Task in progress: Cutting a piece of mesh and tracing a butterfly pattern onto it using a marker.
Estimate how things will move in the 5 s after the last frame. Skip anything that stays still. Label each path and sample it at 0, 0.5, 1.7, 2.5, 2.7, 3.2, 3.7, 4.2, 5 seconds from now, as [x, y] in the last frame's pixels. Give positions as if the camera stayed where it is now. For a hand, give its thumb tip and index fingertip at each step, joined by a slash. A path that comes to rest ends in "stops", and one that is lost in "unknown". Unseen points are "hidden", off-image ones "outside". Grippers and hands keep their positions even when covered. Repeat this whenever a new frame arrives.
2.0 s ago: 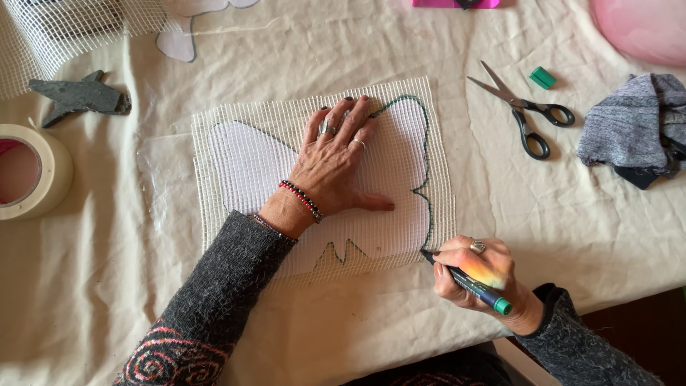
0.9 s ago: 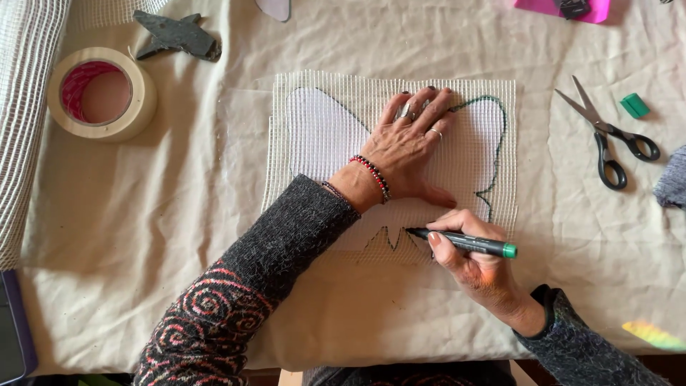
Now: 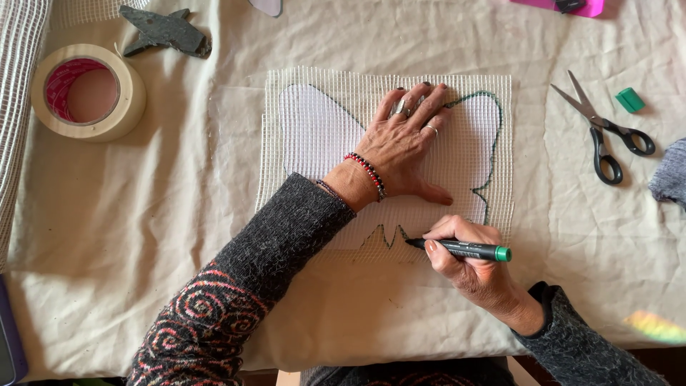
black marker with green end: [459, 248] [455, 217] [468, 244] [487, 251] [495, 252] [520, 255] [535, 257] [544, 239] [456, 260]
right hand: [428, 242]/[433, 241] [426, 214]/[440, 225] [437, 239]/[452, 247] [456, 246]/[471, 254] [465, 245]/[478, 253] [488, 242]/[501, 255] [506, 243]/[517, 257] [520, 236]/[516, 229] [430, 246]/[440, 243]

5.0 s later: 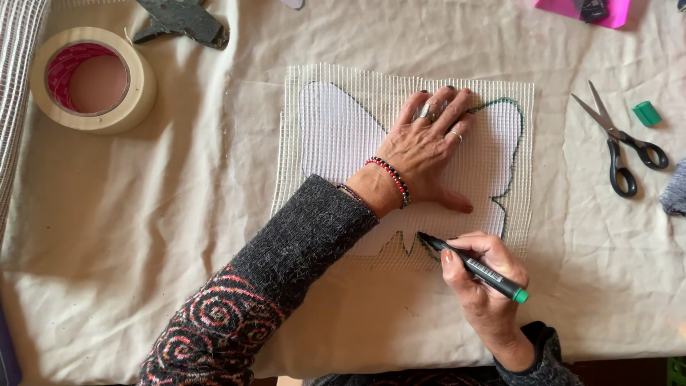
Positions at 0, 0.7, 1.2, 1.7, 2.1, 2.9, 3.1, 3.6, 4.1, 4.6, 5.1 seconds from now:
black marker with green end: [473, 267] [465, 282] [458, 292] [462, 257] [455, 260] [462, 275] [488, 264] [450, 253] [435, 257] [443, 252] [454, 244]
right hand: [445, 252]/[456, 249] [436, 260]/[444, 258] [429, 272]/[439, 269] [436, 242]/[440, 244] [428, 244]/[437, 242] [434, 260]/[444, 265] [462, 253]/[463, 256] [423, 250]/[422, 247] [407, 252]/[415, 251] [415, 244]/[423, 246] [427, 235]/[434, 241]

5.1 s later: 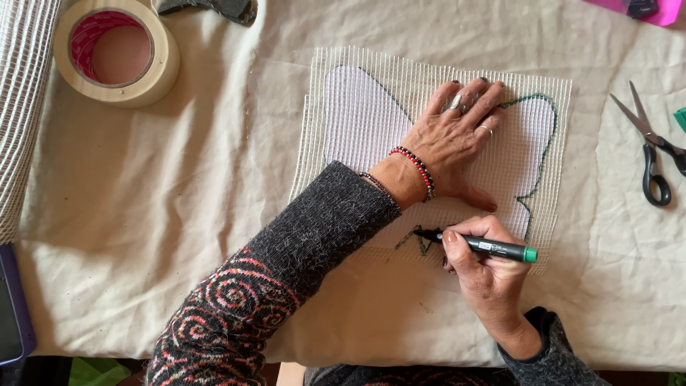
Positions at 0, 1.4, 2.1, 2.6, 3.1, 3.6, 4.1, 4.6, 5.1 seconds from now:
black marker with green end: [476, 243] [514, 224] [426, 259] [384, 251] [389, 253] [413, 256] [436, 257] [450, 258] [480, 233]
left hand: [486, 207]/[497, 108] [387, 219]/[422, 187] [353, 233]/[396, 197] stops
right hand: [449, 232]/[455, 239] [455, 245]/[496, 207] [405, 275]/[386, 241] [365, 252]/[363, 244] [370, 255]/[370, 248] [392, 256]/[392, 249] [414, 256]/[414, 250] [428, 255]/[427, 250] [468, 232]/[457, 231]

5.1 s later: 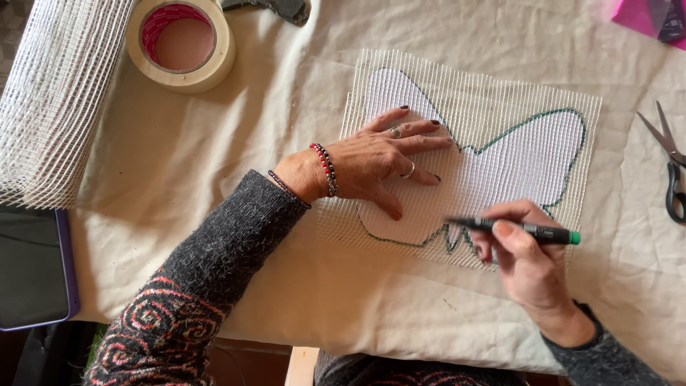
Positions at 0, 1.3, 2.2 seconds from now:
black marker with green end: [513, 229] [403, 184] [374, 177]
left hand: [391, 222]/[434, 190] [438, 243]/[428, 200] [441, 241]/[429, 191]
right hand: [503, 228]/[490, 227] [394, 212]/[375, 200] [367, 196]/[363, 192]

